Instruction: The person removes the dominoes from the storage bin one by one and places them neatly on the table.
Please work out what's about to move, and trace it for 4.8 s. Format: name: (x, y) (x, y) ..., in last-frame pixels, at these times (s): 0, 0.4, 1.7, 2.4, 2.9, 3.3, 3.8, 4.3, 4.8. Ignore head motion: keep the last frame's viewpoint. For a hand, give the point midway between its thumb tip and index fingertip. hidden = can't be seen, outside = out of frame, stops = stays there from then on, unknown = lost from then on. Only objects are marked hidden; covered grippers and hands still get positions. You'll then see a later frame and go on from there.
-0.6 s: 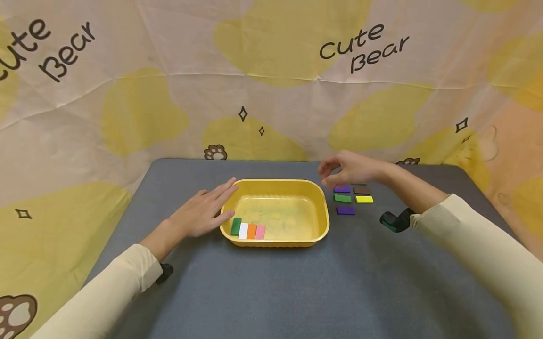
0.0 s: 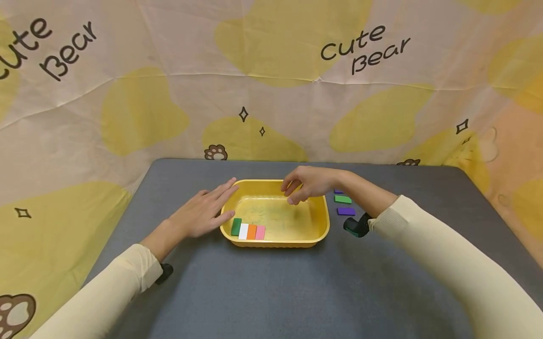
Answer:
pink domino: (260, 232) (260, 232) (260, 232) (261, 234) (265, 233) (279, 222) (306, 205) (332, 192) (359, 198)
right hand: (282, 198) (271, 210) (250, 229) (253, 229) (261, 231) (277, 217) (303, 201) (331, 189) (357, 195)

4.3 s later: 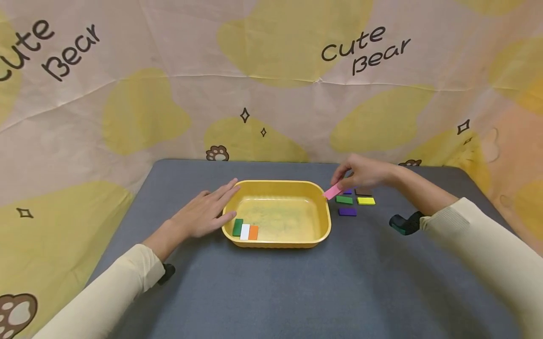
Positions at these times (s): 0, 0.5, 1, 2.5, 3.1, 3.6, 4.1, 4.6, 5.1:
pink domino: (333, 192) (359, 198) (369, 204) (367, 208) stops
right hand: (331, 189) (358, 195) (368, 202) (367, 207) (349, 191) (314, 186) (277, 197) (258, 218) (251, 225)

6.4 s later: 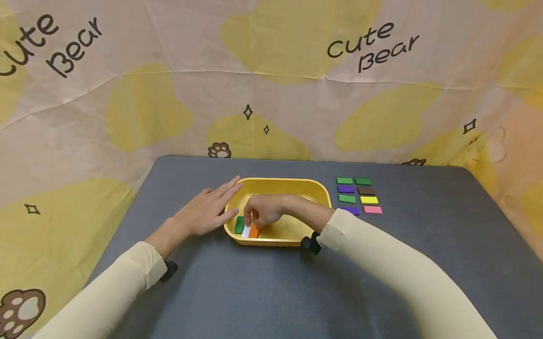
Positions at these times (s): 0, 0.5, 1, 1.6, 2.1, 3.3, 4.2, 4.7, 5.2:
orange domino: (255, 232) (260, 228) (279, 214) (313, 199) (343, 194) (354, 219) (354, 222) stops
right hand: (251, 226) (258, 222) (280, 207) (313, 194) (343, 191) (357, 217) (357, 220) (351, 204) (309, 180)

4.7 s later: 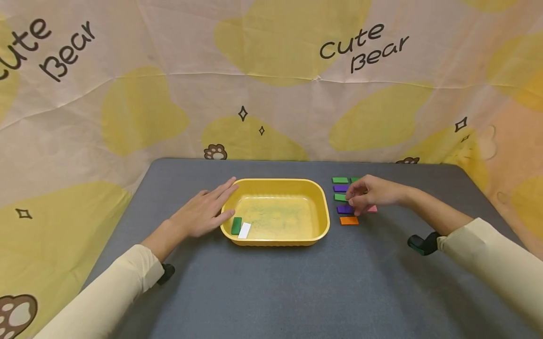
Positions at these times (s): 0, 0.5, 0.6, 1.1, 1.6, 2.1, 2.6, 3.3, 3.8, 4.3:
white domino: (244, 230) (244, 230) (244, 230) (244, 230) (244, 230) (244, 230) (243, 233) (244, 232) (254, 223) (289, 198)
right hand: (346, 203) (304, 180) (295, 182) (268, 202) (252, 221) (245, 226) (240, 227) (243, 229) (255, 218) (289, 196)

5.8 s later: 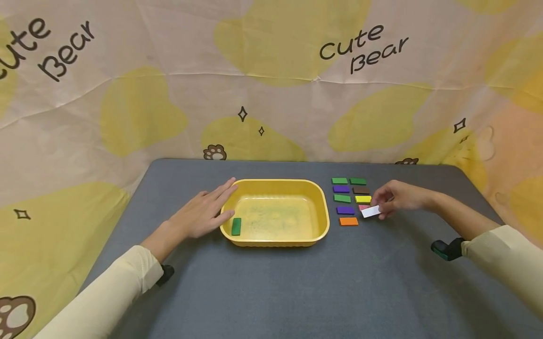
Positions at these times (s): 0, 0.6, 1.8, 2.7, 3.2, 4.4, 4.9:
right hand: (373, 211) (373, 218) (325, 182) (262, 206) (242, 217) (235, 222) (240, 228)

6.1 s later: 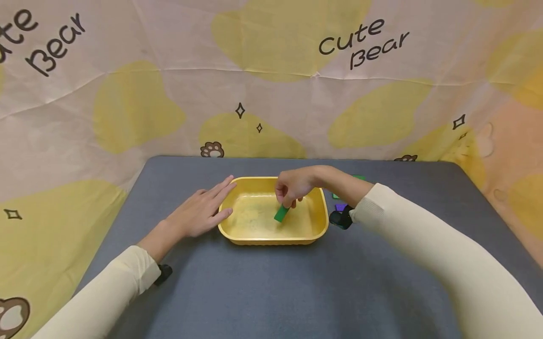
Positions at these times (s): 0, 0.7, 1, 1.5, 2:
green domino: (282, 213) (327, 203) (343, 207) (352, 222) (352, 229)
right hand: (283, 208) (331, 201) (347, 205) (357, 219) (356, 227)

